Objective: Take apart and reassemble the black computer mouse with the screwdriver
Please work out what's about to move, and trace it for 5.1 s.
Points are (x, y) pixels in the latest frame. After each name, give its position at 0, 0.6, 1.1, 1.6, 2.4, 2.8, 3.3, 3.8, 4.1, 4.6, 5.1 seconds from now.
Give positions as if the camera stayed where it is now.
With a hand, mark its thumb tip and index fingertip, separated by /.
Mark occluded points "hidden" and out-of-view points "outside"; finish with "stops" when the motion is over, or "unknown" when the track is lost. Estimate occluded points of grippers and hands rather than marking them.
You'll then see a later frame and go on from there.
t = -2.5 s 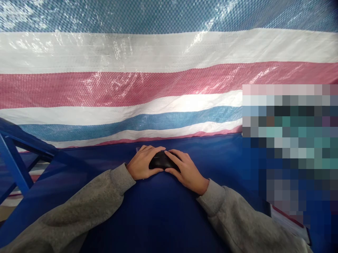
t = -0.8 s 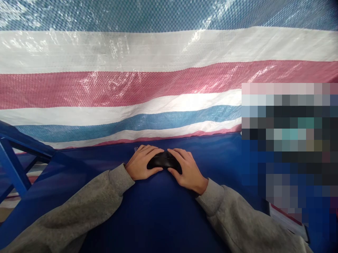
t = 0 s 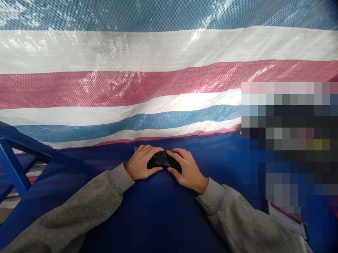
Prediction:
black mouse top cover: (165, 159) (165, 158) (165, 158) (165, 158) (165, 158) (165, 158) (171, 149) (172, 148) stops
left hand: (163, 169)/(163, 152) (163, 169)/(164, 150) (163, 168)/(163, 151) (163, 168)/(165, 152) (163, 168)/(164, 151) (162, 168)/(163, 151) (159, 161)/(158, 147) (150, 161)/(162, 161) (151, 160)/(163, 160) (163, 170)/(160, 153) (162, 168)/(160, 153)
right hand: (170, 167)/(166, 153) (170, 166)/(166, 152) (170, 166)/(167, 150) (172, 167)/(167, 150) (170, 165)/(166, 153) (170, 166)/(167, 153) (176, 157)/(175, 145) (176, 154)/(177, 144) (176, 154)/(177, 145) (177, 155)/(177, 145) (173, 159)/(171, 155)

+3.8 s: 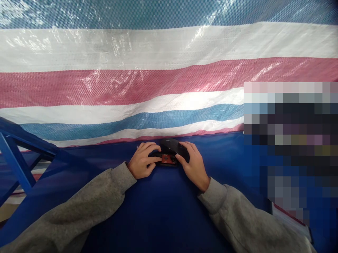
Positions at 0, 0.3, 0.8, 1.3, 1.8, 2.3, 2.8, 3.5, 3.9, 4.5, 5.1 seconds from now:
black mouse top cover: (174, 147) (174, 147) (175, 147) (174, 146) (174, 145) (175, 146) (168, 155) stops
left hand: (152, 160)/(164, 160) (153, 159)/(164, 159) (164, 169)/(162, 152) (164, 167)/(162, 152) (164, 168)/(163, 152) (164, 168)/(163, 150) (164, 169)/(164, 141) (164, 168)/(165, 144) (164, 167)/(165, 144) (163, 167)/(165, 144) (165, 166)/(166, 150)
right hand: (178, 153)/(179, 143) (178, 154)/(179, 144) (179, 154)/(179, 144) (175, 158)/(173, 155) (175, 158)/(172, 150) (180, 152)/(180, 140) (173, 162)/(171, 147) (172, 164)/(168, 149) (171, 165)/(166, 150) (170, 165)/(166, 151) (172, 165)/(169, 149)

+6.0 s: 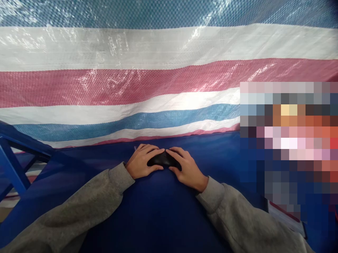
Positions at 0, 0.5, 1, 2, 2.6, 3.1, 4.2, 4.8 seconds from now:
black computer mouse body: (164, 162) (164, 162) (164, 154) (164, 155) (165, 156) (165, 155) (166, 155) (164, 158)
small screwdriver with clear and red handle: (135, 148) (135, 148) (136, 151) (137, 157) (151, 150) (153, 153) (154, 153) (149, 133)
left hand: (163, 168)/(165, 151) (163, 166)/(164, 151) (159, 156)/(162, 147) (140, 143)/(141, 141) (143, 137)/(141, 137) (143, 142)/(142, 141) (144, 143)/(141, 142) (147, 121)/(151, 118)
right hand: (172, 166)/(166, 151) (169, 165)/(164, 151) (171, 160)/(168, 148) (168, 163)/(164, 149) (166, 168)/(167, 161) (168, 164)/(168, 165) (169, 163)/(169, 166) (169, 165)/(164, 151)

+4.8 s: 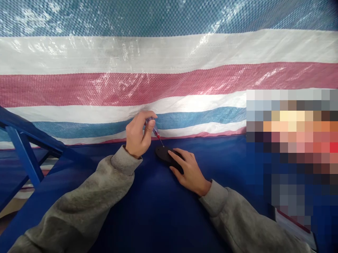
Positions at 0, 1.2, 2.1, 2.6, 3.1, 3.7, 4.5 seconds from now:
left hand: (155, 121)/(158, 119) (165, 128)/(167, 130) (156, 123)/(161, 131) (155, 122)/(159, 129) (158, 124)/(160, 129) stops

